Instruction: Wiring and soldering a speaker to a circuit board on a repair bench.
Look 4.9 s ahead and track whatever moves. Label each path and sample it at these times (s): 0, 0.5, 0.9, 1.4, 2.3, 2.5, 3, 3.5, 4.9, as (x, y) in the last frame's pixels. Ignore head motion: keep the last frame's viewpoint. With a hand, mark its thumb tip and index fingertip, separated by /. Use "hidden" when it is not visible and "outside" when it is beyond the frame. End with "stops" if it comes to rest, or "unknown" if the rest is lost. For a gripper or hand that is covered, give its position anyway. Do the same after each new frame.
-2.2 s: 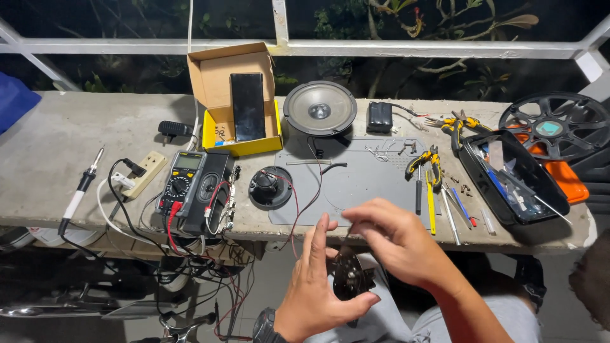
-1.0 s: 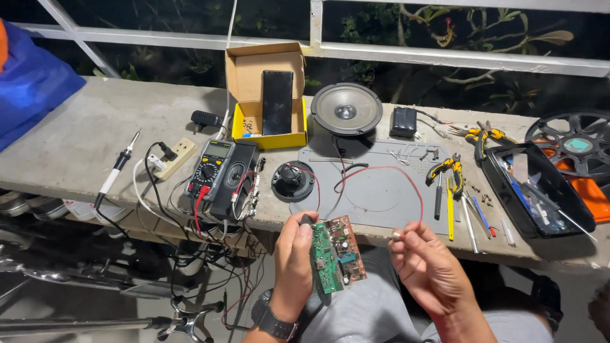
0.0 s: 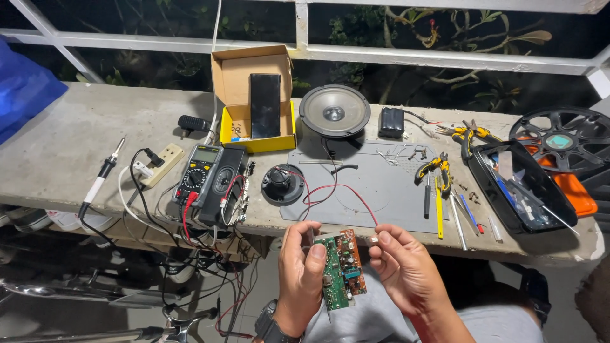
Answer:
amplifier circuit board with black faceplate: (340, 270) (341, 269) (344, 270) (344, 269) (351, 266) (352, 266) (361, 262) (353, 216) (362, 201)
red speaker wire with white connector: (337, 185) (338, 183) (343, 184) (343, 183) (346, 182) (346, 182) (341, 172) (308, 156) (326, 168)
left hand: (318, 246)/(320, 228) (318, 246)/(321, 227) (321, 248)/(325, 227) (333, 259)/(323, 227) (362, 283)/(330, 234) (362, 281)/(331, 233) (340, 249)/(331, 226) (319, 209)/(321, 216) (327, 207)/(320, 191)
right hand: (380, 237)/(377, 229) (372, 247)/(373, 236) (367, 252)/(369, 242) (367, 253)/(370, 243) (370, 255)/(381, 233) (371, 254)/(391, 218) (370, 233)/(373, 200) (382, 248)/(381, 236) (401, 194)/(398, 185)

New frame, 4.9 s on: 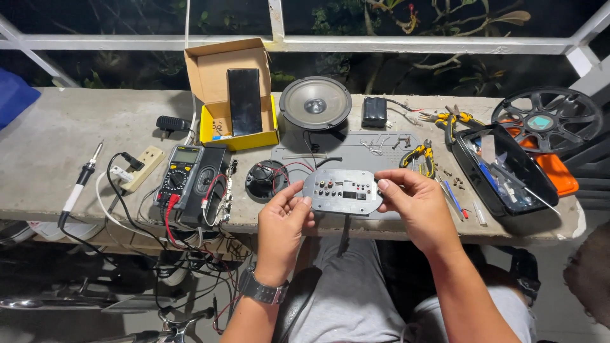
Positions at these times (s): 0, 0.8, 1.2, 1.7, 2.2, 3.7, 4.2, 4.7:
amplifier circuit board with black faceplate: (343, 191) (352, 191) (356, 196) (346, 187) (343, 197) (354, 201) (354, 203) (340, 195)
left hand: (308, 200)/(301, 184) (320, 192)/(311, 185) (326, 190)/(314, 189) (312, 203)/(300, 186) (313, 217)/(305, 197) (322, 218)/(312, 198) (319, 217)/(310, 198) (347, 224)/(298, 175)
right hand: (381, 182)/(378, 174) (389, 183)/(385, 168) (391, 179)/(389, 169) (384, 184)/(385, 159) (379, 192)/(377, 173) (369, 201)/(381, 177) (384, 196)/(383, 176) (371, 192)/(371, 173)

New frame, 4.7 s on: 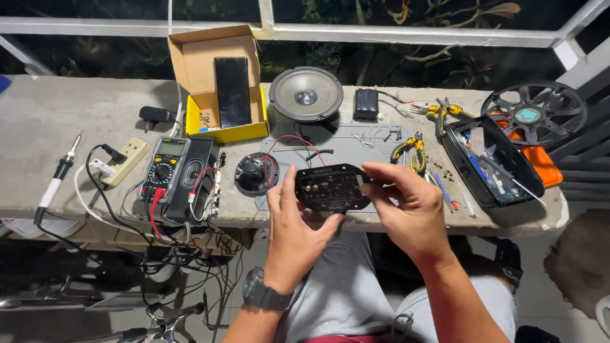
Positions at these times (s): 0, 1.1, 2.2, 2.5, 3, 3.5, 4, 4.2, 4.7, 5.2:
amplifier circuit board with black faceplate: (333, 189) (352, 181) (345, 181) stops
black power cord with plug: (337, 232) (349, 247) (367, 267) (355, 246) (327, 271) (487, 302) (393, 263) (329, 219) (270, 231) (316, 263)
left hand: (340, 218)/(290, 168) (357, 213)/(310, 162) (347, 190)/(311, 149) (332, 275)/(347, 252) (315, 251)/(326, 253) unknown
right hand: (365, 185)/(364, 166) (338, 257)/(328, 248) (385, 255)/(353, 254) (394, 221)/(361, 217) (401, 306)/(394, 298) (514, 277)/(505, 275) (444, 255)/(442, 252) (465, 254)/(461, 260) (473, 253)/(458, 259) (328, 267)/(324, 254)

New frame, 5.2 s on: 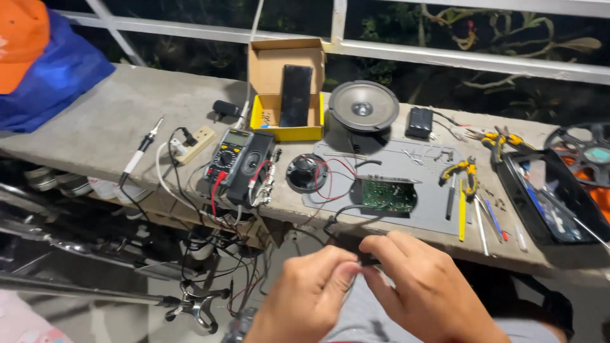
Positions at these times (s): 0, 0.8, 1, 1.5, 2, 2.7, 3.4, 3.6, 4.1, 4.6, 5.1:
black power cord with plug: (360, 261) (330, 260) (330, 265) (251, 250) (147, 224) (162, 219) (234, 220) (362, 258) stops
left hand: (349, 267)/(353, 265) (250, 232)/(259, 220) (300, 233)/(304, 214) (273, 207)/(267, 199) (164, 143)/(158, 138) (189, 146)/(183, 139) (264, 196)/(275, 187) (356, 219)/(359, 215) (360, 221)/(377, 202) (366, 220)/(381, 202) (366, 215)/(381, 201)
right hand: (372, 265)/(370, 253) (323, 214)/(319, 203) (318, 224)/(318, 215) (335, 250)/(332, 243) (444, 197)/(439, 190) (423, 196)/(418, 192) (419, 197)/(418, 192) (417, 196)/(419, 194) (416, 196)/(423, 201) (417, 197)/(422, 202) (413, 198)/(417, 200)

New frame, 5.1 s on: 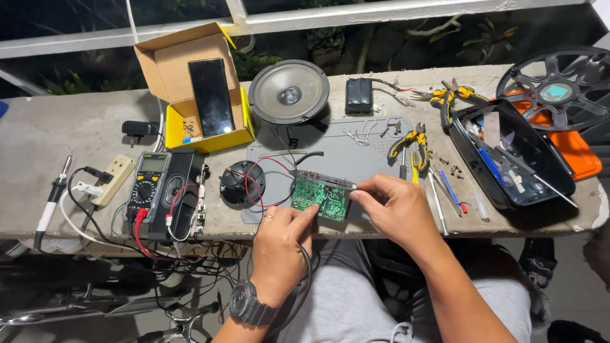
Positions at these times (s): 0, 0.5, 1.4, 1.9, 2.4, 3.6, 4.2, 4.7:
black power cord with plug: (309, 276) (314, 272) (324, 274) (323, 274) (320, 274) (287, 287) (288, 284) (270, 288)
left hand: (305, 225)/(317, 206) (310, 224)/(319, 209) (312, 226)/(319, 215) (317, 226)/(324, 212) (318, 229)/(323, 214) (287, 239)/(293, 232) (290, 240)/(284, 245) (270, 248)/(270, 249)
right hand: (352, 195)/(358, 195) (354, 197)/(356, 194) (361, 194)/(360, 183) (378, 228)/(379, 212) (365, 244)/(360, 234) (366, 242)/(360, 237) (363, 241)/(359, 237) (313, 224)/(308, 219)

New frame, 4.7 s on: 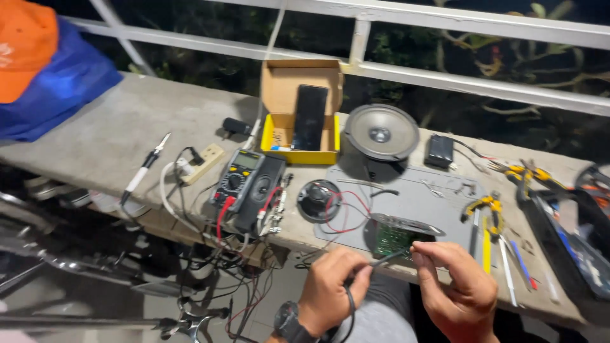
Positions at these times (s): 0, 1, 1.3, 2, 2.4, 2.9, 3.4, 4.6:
black power cord with plug: (351, 305) outside (372, 260) (372, 260) (372, 260) (372, 260) (372, 260) (383, 261)
white and black soldering iron: (145, 168) (145, 168) (145, 168) (145, 168) (138, 169) (207, 226) (493, 315) (500, 271)
left hand: (367, 266)/(368, 266) (410, 341)/(426, 306) (395, 329)/(394, 327) (190, 217)/(182, 233) (134, 181)/(128, 180) (199, 244)/(194, 241) outside/(431, 333) (396, 257)/(384, 252)
right hand: (418, 255)/(417, 249) outside/(432, 302) outside (305, 293)/(298, 279) (270, 277)/(267, 268) (286, 271)/(270, 253) outside/(497, 328) (501, 265)/(487, 257)

